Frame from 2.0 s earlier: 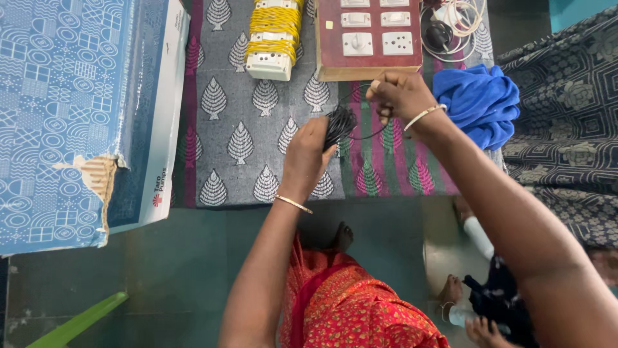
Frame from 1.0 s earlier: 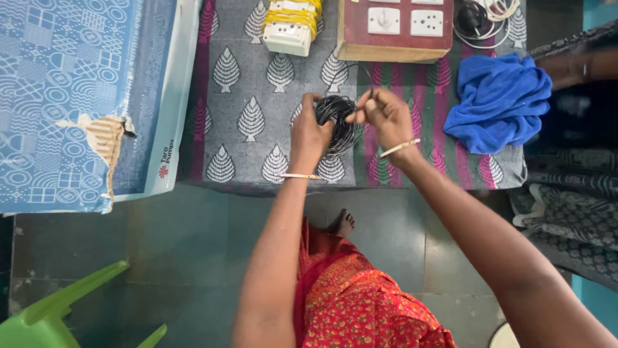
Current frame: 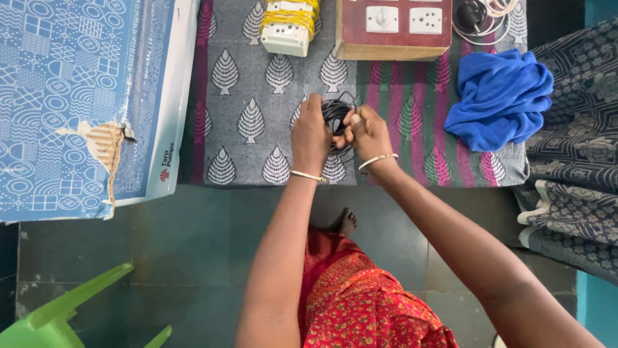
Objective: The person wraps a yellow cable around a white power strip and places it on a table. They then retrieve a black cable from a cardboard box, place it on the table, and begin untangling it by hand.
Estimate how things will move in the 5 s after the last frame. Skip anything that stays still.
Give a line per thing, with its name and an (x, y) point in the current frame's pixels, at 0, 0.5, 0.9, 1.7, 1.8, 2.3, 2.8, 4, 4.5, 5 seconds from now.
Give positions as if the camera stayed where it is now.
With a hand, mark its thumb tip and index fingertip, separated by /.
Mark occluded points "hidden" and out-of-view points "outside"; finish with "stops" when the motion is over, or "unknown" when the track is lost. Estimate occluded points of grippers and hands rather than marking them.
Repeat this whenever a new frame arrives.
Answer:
coil of black cable: (336, 124) (338, 127) (335, 126) (349, 121) (330, 117) (325, 120) (329, 115) (353, 106) (348, 105) (347, 107)
left hand: (321, 120)/(319, 100) (317, 126)/(318, 103) (322, 125)/(316, 101) (343, 128)/(343, 117) (349, 143)/(347, 138) (321, 134)/(326, 117) (335, 129)/(327, 127) (350, 118)/(347, 117) (346, 113)/(344, 111) (346, 107)/(341, 107)
right hand: (354, 112)/(347, 122) (362, 119)/(359, 117) (357, 124)/(353, 129) (363, 124)/(355, 129) (361, 122)/(354, 127) (361, 114)/(353, 122) (360, 110)/(354, 116) (360, 114)/(372, 79) (362, 109)/(371, 82) (361, 112)/(370, 88)

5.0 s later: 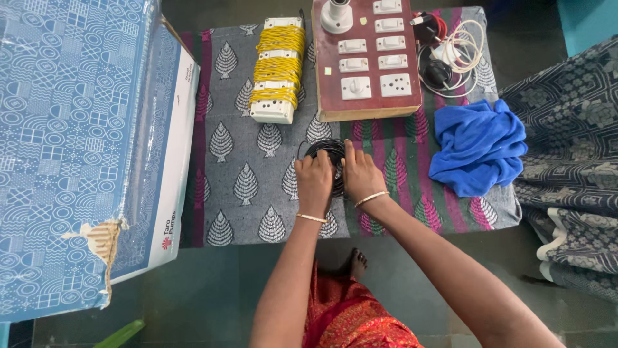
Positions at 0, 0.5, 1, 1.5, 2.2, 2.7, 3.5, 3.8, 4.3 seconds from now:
coil of black cable: (330, 159) (332, 168) (333, 169) (336, 165) (338, 164) (335, 162) (332, 158) (335, 159) (318, 153)
left hand: (329, 159)/(324, 159) (318, 159)/(321, 161) (331, 160)/(337, 157) (328, 166)/(335, 156) (341, 169)/(336, 161) (339, 168)/(334, 163) (337, 168)/(331, 157) (336, 167)/(332, 158) (307, 155)/(314, 157)
right hand: (343, 163)/(349, 140) (349, 156)/(352, 140) (351, 164)/(360, 142) (383, 158)/(377, 162) (369, 155)/(364, 152) (356, 152)/(355, 151) (357, 149)/(346, 148) (381, 136)/(378, 127) (381, 143)/(378, 140)

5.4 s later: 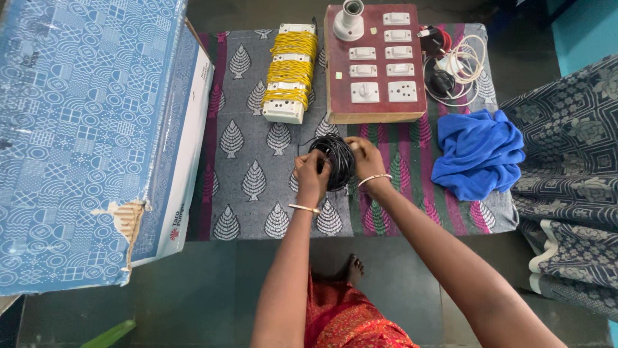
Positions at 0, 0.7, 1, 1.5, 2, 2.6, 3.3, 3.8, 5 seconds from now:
coil of black cable: (332, 160) (338, 158) (339, 156) (335, 150) (337, 153) (357, 151) (347, 159) (352, 169) (354, 170)
left hand: (329, 165)/(325, 157) (331, 161)/(330, 156) (325, 159)/(327, 160) (338, 155)/(334, 167) (261, 128)/(265, 139) (323, 159)/(314, 170) (351, 168)/(325, 155) (339, 181)/(325, 153) (337, 170)/(324, 155)
right hand: (351, 145)/(347, 139) (351, 143)/(349, 129) (353, 142)/(351, 129) (354, 142)/(353, 129) (353, 139)/(352, 129) (368, 136)/(363, 125) (359, 142)/(354, 131) (372, 140)/(365, 136) (364, 142)/(362, 142)

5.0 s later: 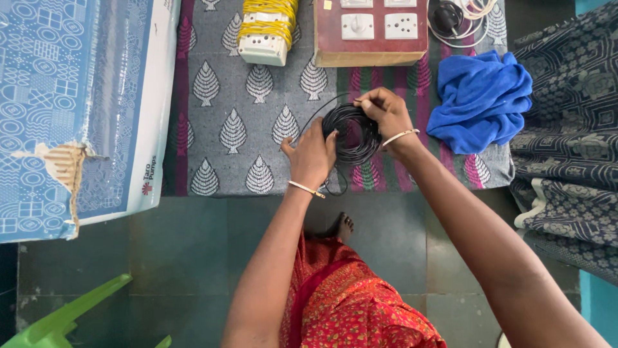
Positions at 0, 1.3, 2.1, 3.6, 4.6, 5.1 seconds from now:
coil of black cable: (351, 134) (339, 145) (282, 155) (286, 138) (236, 104) (255, 114)
left hand: (333, 134)/(319, 117) (357, 179)/(344, 163) (302, 142)/(305, 144) (295, 166)/(285, 165) (209, 91)/(231, 92) (231, 105)/(252, 102)
right hand: (363, 103)/(361, 103) (375, 89)/(375, 94) (373, 70)/(365, 79) (454, 124)/(439, 120) (428, 88)/(414, 80) (482, 48)/(468, 55)

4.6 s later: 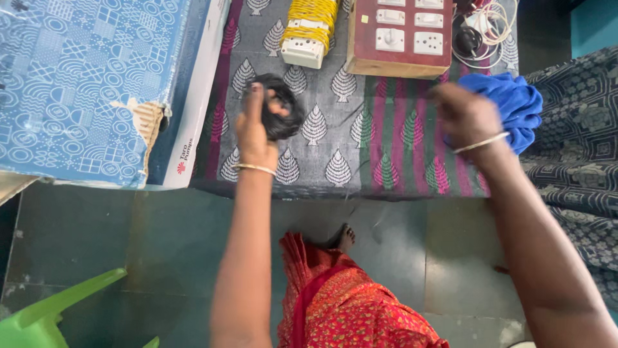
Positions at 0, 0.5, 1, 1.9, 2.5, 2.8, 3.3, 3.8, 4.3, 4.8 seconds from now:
coil of black cable: (276, 106) (291, 117) (304, 109) (344, 109) (332, 122) (335, 116) (372, 127) (348, 109) (352, 97) (373, 112)
left hand: (254, 92)/(271, 96) (272, 107)/(289, 107) (315, 115)/(309, 112) (345, 123)/(336, 128) (315, 99)/(310, 123) (331, 103)/(322, 121) (374, 145)/(351, 159) (341, 104)/(341, 114) (351, 97)/(349, 111) (357, 118)/(360, 132)
right hand: (450, 107)/(438, 99) (498, 77)/(486, 82) (424, 101)/(385, 97) (375, 105)/(373, 101) (366, 109)/(362, 116) (355, 109)/(353, 117) (437, 71)/(432, 76) (411, 82)/(410, 77) (377, 104)/(376, 97) (412, 80)/(415, 84)

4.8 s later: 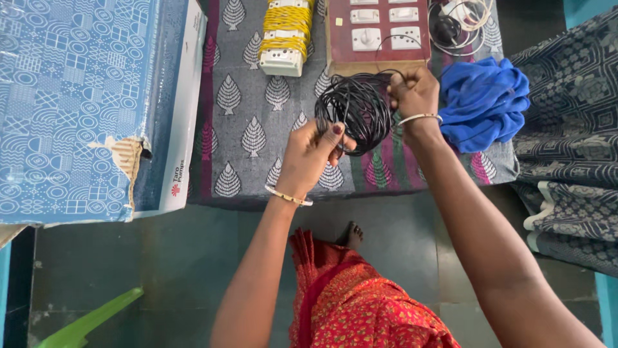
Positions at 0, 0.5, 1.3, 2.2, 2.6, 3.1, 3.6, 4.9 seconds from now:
coil of black cable: (354, 114) (357, 118) (308, 125) (306, 143) (290, 146) (278, 145) (241, 131) (311, 117)
left hand: (335, 124)/(341, 137) (317, 137)/(322, 152) (306, 144)/(308, 139) (267, 127)/(268, 133) (252, 136)/(261, 144) (227, 131)/(241, 146) (198, 137)/(211, 138) (258, 125)/(276, 124)
right hand: (392, 77)/(395, 80) (406, 67)/(411, 71) (329, 144)/(341, 108) (322, 161)/(342, 158) (328, 173)/(328, 160) (348, 162)/(339, 129) (464, 182)/(440, 165) (352, 123)/(339, 126)

